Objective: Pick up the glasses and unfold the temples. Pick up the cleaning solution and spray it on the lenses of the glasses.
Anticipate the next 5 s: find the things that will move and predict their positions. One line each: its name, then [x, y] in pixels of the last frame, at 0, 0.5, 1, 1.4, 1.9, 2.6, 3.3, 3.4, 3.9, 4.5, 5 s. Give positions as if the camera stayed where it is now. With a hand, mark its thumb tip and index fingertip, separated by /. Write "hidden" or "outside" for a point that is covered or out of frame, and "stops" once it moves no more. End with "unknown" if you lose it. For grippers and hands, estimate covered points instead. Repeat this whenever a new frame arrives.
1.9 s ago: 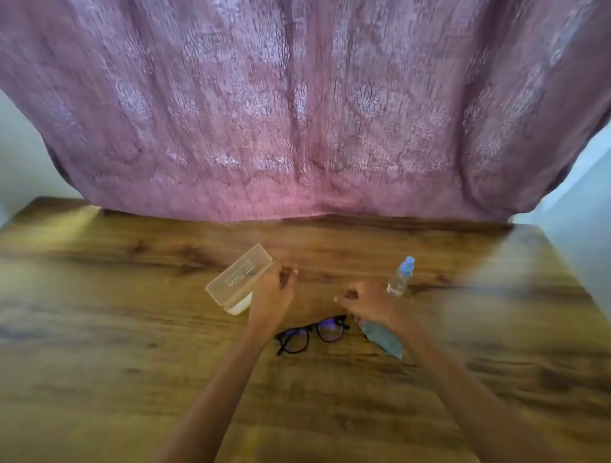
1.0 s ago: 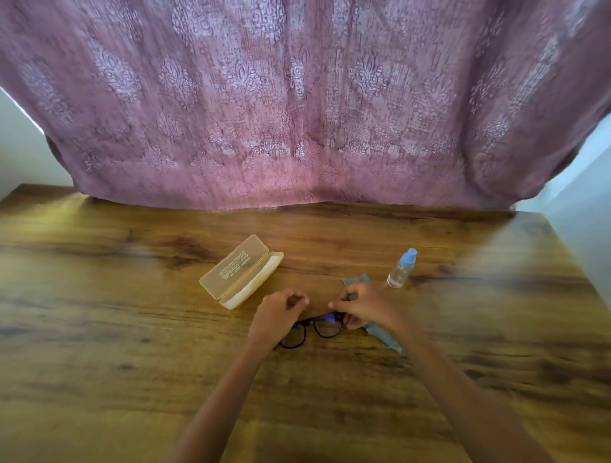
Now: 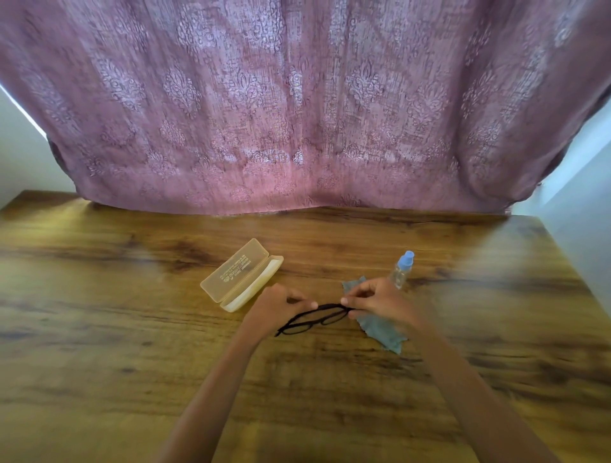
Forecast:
black-framed glasses: [314, 319] [315, 314] [315, 306] [329, 292] [342, 267] [338, 251] [334, 256] [333, 256] [336, 256] [339, 252] [351, 222]
small clear spray bottle with blue cap: [401, 269] [401, 269] [401, 269] [401, 269] [401, 269] [402, 266] [346, 280] [346, 280] [342, 283] [347, 279] [359, 261]
left hand: [317, 303]/[314, 304] [288, 266]/[290, 273] [271, 257]/[269, 249] [280, 275]/[292, 264] [288, 263]/[301, 256] [277, 264]/[289, 248] [288, 270]/[294, 255] [286, 270]/[295, 255] [291, 268]/[297, 255] [290, 265]/[297, 253] [289, 235]/[299, 218]
right hand: [339, 301]/[343, 302] [339, 306]/[344, 307] [340, 291]/[343, 298] [360, 268]/[359, 273] [377, 240]/[368, 254] [394, 262]/[413, 241] [311, 291]/[326, 254] [313, 291]/[327, 259] [316, 295]/[321, 259] [324, 284]/[333, 250] [333, 254]/[344, 223]

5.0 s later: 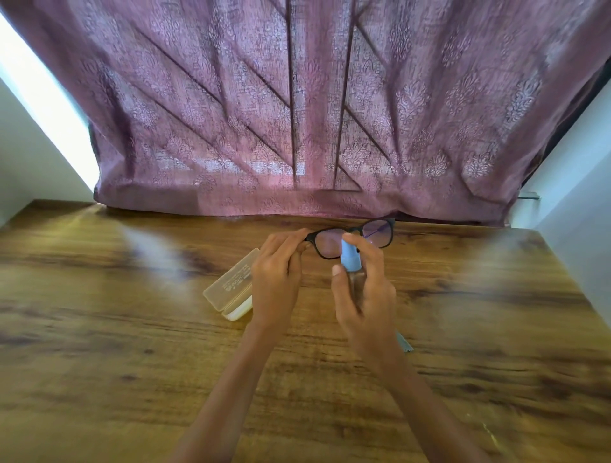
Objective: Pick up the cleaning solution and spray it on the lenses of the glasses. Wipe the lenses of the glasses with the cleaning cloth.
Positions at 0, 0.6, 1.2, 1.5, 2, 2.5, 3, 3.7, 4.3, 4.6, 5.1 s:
black-framed glasses: [351, 234] [353, 224] [354, 225] [350, 227] [350, 230] [350, 231] [350, 233] [348, 234] [346, 250] [345, 256] [340, 263]
small clear spray bottle with blue cap: [353, 268] [350, 260] [347, 254] [366, 251] [397, 250] [403, 249] [404, 254] [417, 249] [400, 284] [401, 288] [400, 293]
grey-green cleaning cloth: [404, 343] [404, 343] [404, 343] [404, 343] [404, 343] [404, 343] [404, 343] [404, 343] [404, 343] [404, 343] [372, 326]
left hand: [291, 245]/[301, 229] [288, 235]/[301, 215] [288, 235]/[301, 215] [288, 238]/[300, 219] [283, 240]/[298, 220] [284, 241]/[295, 223] [284, 243]/[297, 223] [284, 244]/[297, 225] [285, 261]/[297, 244] [286, 269]/[299, 250] [287, 277]/[298, 258]
right hand: [333, 265]/[344, 235] [330, 266]/[338, 228] [319, 270]/[331, 223] [338, 261]/[352, 223] [375, 254]/[383, 217] [370, 255]/[385, 220] [376, 261]/[388, 227] [396, 258]/[410, 221] [386, 285]/[393, 281] [385, 290]/[396, 283] [373, 341]/[387, 343]

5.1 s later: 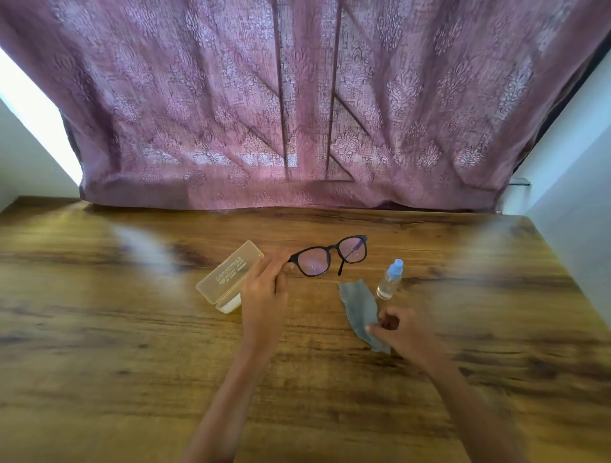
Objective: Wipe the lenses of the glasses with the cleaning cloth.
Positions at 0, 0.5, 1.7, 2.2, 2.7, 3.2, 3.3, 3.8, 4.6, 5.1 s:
grey-green cleaning cloth: [363, 313] [341, 284] [328, 273] [332, 272] [315, 275] [316, 276] [317, 283] [334, 264] [319, 282] [321, 281]
right hand: [367, 329]/[380, 330] [344, 280]/[339, 260] [342, 285]/[332, 260] [345, 287]/[336, 260] [320, 278]/[310, 260] [322, 280]/[310, 260] [325, 286]/[314, 266] [337, 274]/[331, 251] [318, 285]/[313, 268] [319, 285]/[314, 267]

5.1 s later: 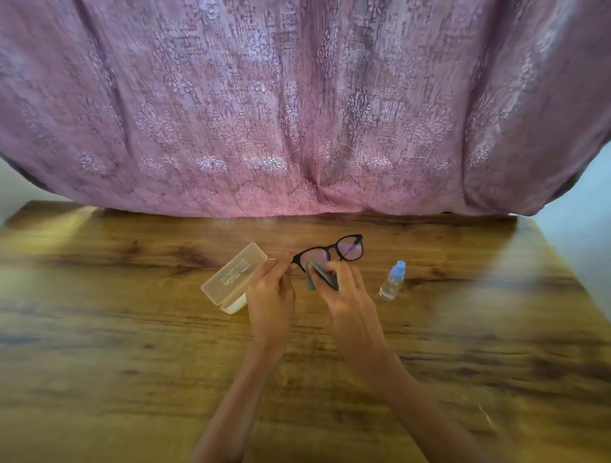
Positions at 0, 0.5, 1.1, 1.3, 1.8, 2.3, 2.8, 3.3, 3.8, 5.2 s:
black-framed glasses: [331, 252] [332, 252] [329, 252] [330, 252] [322, 256] [327, 263] [321, 271] [318, 266] stops
grey-green cleaning cloth: [322, 276] [317, 268] [334, 263] [332, 273] [370, 261] [367, 281] [358, 276] [348, 271] [350, 263] [351, 255]
left hand: [283, 271]/[291, 251] [285, 270]/[292, 253] [281, 269]/[289, 253] [280, 274]/[291, 252] [271, 275]/[280, 256] [288, 268]/[290, 264] [321, 263]/[325, 284] [314, 256]/[318, 279] [311, 255]/[316, 277] [312, 253]/[314, 274]
right hand: [322, 285]/[316, 267] [319, 276]/[309, 260] [343, 280]/[330, 257] [339, 282]/[327, 265] [374, 258]/[370, 240] [360, 255]/[351, 258] [355, 259]/[352, 252] [351, 277]/[340, 258] [354, 269]/[342, 251] [357, 265]/[344, 242]

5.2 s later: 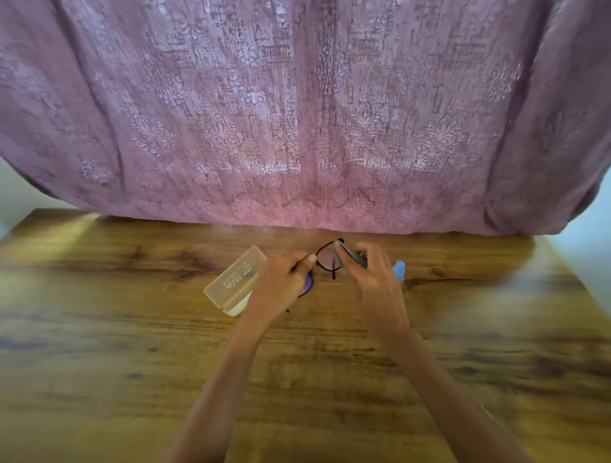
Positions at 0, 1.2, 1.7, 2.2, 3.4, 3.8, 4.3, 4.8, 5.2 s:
black-framed glasses: [318, 265] [318, 262] [318, 262] [317, 262] [311, 261] [312, 261] [312, 267] [311, 266] [307, 260]
grey-green cleaning cloth: [350, 256] [338, 263] [336, 262] [334, 262] [334, 274] [332, 268] [344, 256] [342, 254] [335, 268]
left hand: [312, 255]/[315, 275] [312, 251]/[315, 273] [312, 252]/[314, 274] [310, 253]/[312, 275] [303, 248]/[310, 270] [304, 249]/[310, 273] [305, 254]/[310, 276] [304, 252]/[309, 274] [298, 248]/[303, 272]
right hand: [356, 265]/[344, 244] [344, 274]/[330, 252] [343, 272]/[324, 252] [344, 271]/[322, 250] [343, 281]/[323, 260] [338, 275]/[319, 257] [348, 269]/[331, 245] [349, 270]/[332, 243] [340, 275]/[324, 256]

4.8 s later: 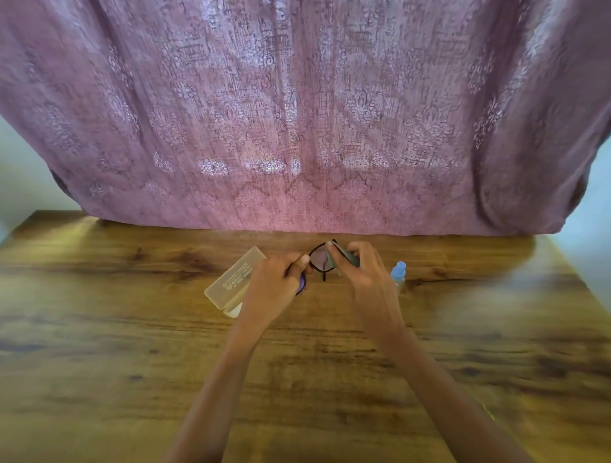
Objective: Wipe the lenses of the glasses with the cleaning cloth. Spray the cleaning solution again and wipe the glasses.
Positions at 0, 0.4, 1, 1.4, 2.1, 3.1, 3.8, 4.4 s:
black-framed glasses: [312, 267] [307, 261] [306, 265] [295, 267] [295, 260] [313, 278] [330, 272] [331, 271]
small clear spray bottle with blue cap: [398, 277] [398, 277] [398, 277] [398, 277] [398, 277] [365, 306] [325, 297] [329, 296]
grey-green cleaning cloth: [343, 255] [336, 270] [344, 319] stops
left hand: [305, 253]/[310, 275] [299, 249]/[304, 274] [297, 258]/[304, 279] [283, 259]/[294, 253] [274, 259]/[273, 254] [269, 270]/[274, 269] [283, 284]/[288, 279] [284, 284]/[291, 277]
right hand: [350, 271]/[333, 244] [340, 276]/[324, 257] [344, 279]/[357, 251] [347, 249]/[342, 243] [378, 265]/[396, 249] [352, 309]/[356, 280] [304, 305]/[310, 268] [316, 302]/[316, 268]

